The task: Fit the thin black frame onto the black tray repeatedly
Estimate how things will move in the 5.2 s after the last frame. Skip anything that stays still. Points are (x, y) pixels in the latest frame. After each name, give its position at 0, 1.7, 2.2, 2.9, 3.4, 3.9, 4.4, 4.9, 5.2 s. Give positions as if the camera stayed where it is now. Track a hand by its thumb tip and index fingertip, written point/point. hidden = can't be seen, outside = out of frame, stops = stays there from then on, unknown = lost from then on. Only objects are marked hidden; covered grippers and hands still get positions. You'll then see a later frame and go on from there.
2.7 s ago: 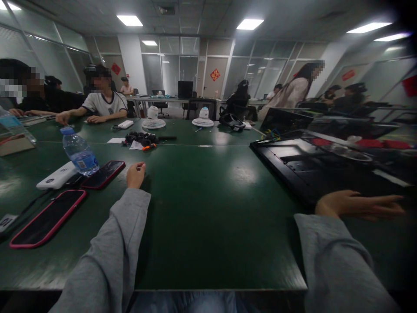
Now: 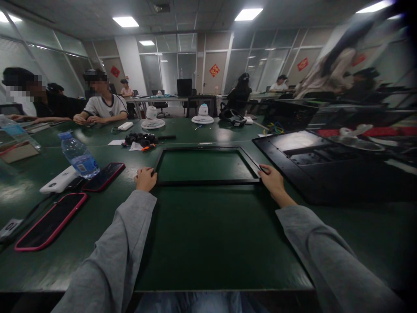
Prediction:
thin black rectangular frame: (205, 165) (205, 118) (200, 111) (210, 129) (211, 153) (210, 156) (207, 161) stops
black plastic tray: (329, 163) hidden hidden (208, 165) (208, 161) stops
left hand: (157, 173)/(157, 172) (165, 166)/(164, 167) (161, 164)/(161, 165) (164, 167)/(161, 165) (172, 177)/(168, 172) (172, 182)/(168, 177) (169, 177)/(166, 171) (155, 172)/(155, 166) (156, 173)/(155, 168)

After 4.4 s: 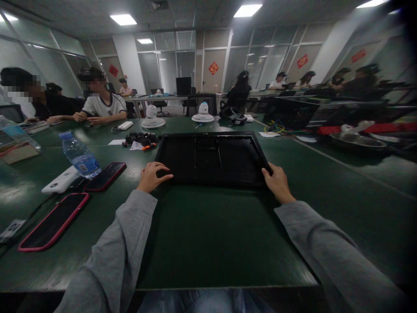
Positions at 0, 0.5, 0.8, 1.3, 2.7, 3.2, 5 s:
thin black rectangular frame: (209, 159) (209, 159) (209, 159) (209, 160) (205, 161) (205, 161) (327, 154)
black plastic tray: (209, 160) (209, 160) (209, 160) (209, 160) (205, 162) (205, 162) (326, 157)
left hand: (171, 176)/(168, 170) (157, 171)/(157, 165) (157, 172)/(157, 167) (158, 172)/(156, 168) (178, 174)/(172, 163) (153, 165)/(150, 161) (145, 166)/(145, 165)
right hand: (263, 170)/(264, 163) (263, 169)/(263, 162) (264, 168)/(265, 161) (265, 169)/(265, 162) (238, 169)/(244, 156) (258, 166)/(262, 159) (357, 180)/(393, 185)

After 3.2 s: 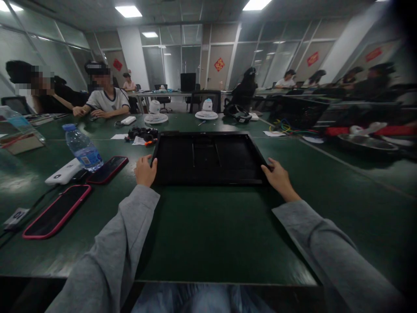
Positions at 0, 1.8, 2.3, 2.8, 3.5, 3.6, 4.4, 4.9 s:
thin black rectangular frame: (208, 157) (335, 154) hidden hidden (218, 139) (219, 139) (214, 139) (216, 137)
black plastic tray: (208, 158) (335, 157) stops
left hand: (155, 159)/(152, 156) (147, 161)/(147, 160) (148, 161)/(147, 160) (148, 161)/(147, 160) (158, 154)/(157, 155) (158, 154)/(158, 159) (158, 155)/(154, 165) (158, 155)/(154, 166)
right hand: (262, 164)/(266, 158) (366, 182)/(405, 189) unknown

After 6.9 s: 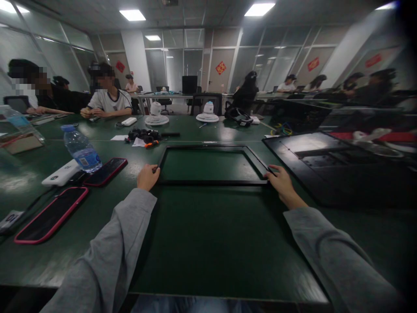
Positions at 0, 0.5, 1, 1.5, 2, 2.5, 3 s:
left hand: (159, 168)/(158, 167) (170, 170)/(171, 167) (179, 182)/(178, 173) (179, 182)/(178, 177) (178, 180)/(177, 176) stops

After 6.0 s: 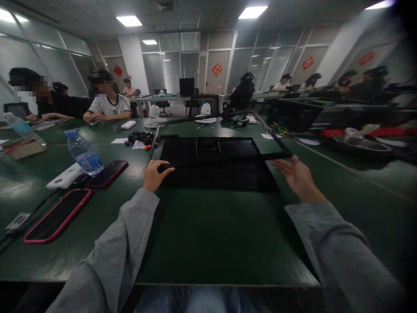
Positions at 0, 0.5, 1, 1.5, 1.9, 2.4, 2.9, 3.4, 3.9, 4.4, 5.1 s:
thin black rectangular frame: (214, 141) (218, 154) (213, 161) (212, 161) stops
left hand: (173, 168)/(169, 165) (178, 180)/(174, 176) (170, 169)/(167, 166) (159, 169)/(159, 166) (159, 172)/(159, 167) (159, 169)/(156, 168) (170, 166)/(161, 154) (176, 171)/(170, 158) (155, 160)/(155, 164) (151, 160)/(155, 165) (152, 160)/(153, 161)
right hand: (288, 156)/(279, 157) (271, 165)/(270, 156) (268, 171)/(267, 163) (267, 171)/(267, 162) (267, 172)/(267, 163) (264, 171)/(265, 162) (260, 164)/(265, 153) (241, 170)/(247, 155) (262, 162)/(267, 167) (277, 158)/(270, 169) (278, 162)/(276, 159)

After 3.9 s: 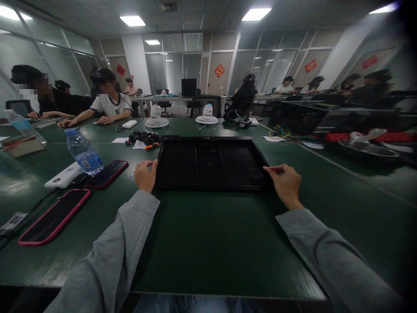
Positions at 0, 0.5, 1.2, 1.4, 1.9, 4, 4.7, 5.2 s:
thin black rectangular frame: (212, 163) (211, 164) (211, 164) (211, 164) (210, 164) (333, 164) (324, 138) (249, 138)
black plastic tray: (212, 163) (211, 164) (211, 164) (211, 164) (210, 165) (337, 167) stops
left hand: (156, 161)/(156, 164) (152, 160)/(155, 166) (153, 161)/(153, 162) (155, 162)/(154, 163) (151, 162)/(149, 161) (150, 164)/(150, 164) (151, 164)/(152, 164) (154, 161)/(149, 158)
right hand: (266, 165)/(271, 170) (282, 162)/(274, 172) (283, 165)/(280, 163) (278, 166)/(278, 164) (264, 174)/(267, 169) (329, 178)/(361, 163) (331, 170)/(372, 157) (296, 165)/(322, 149)

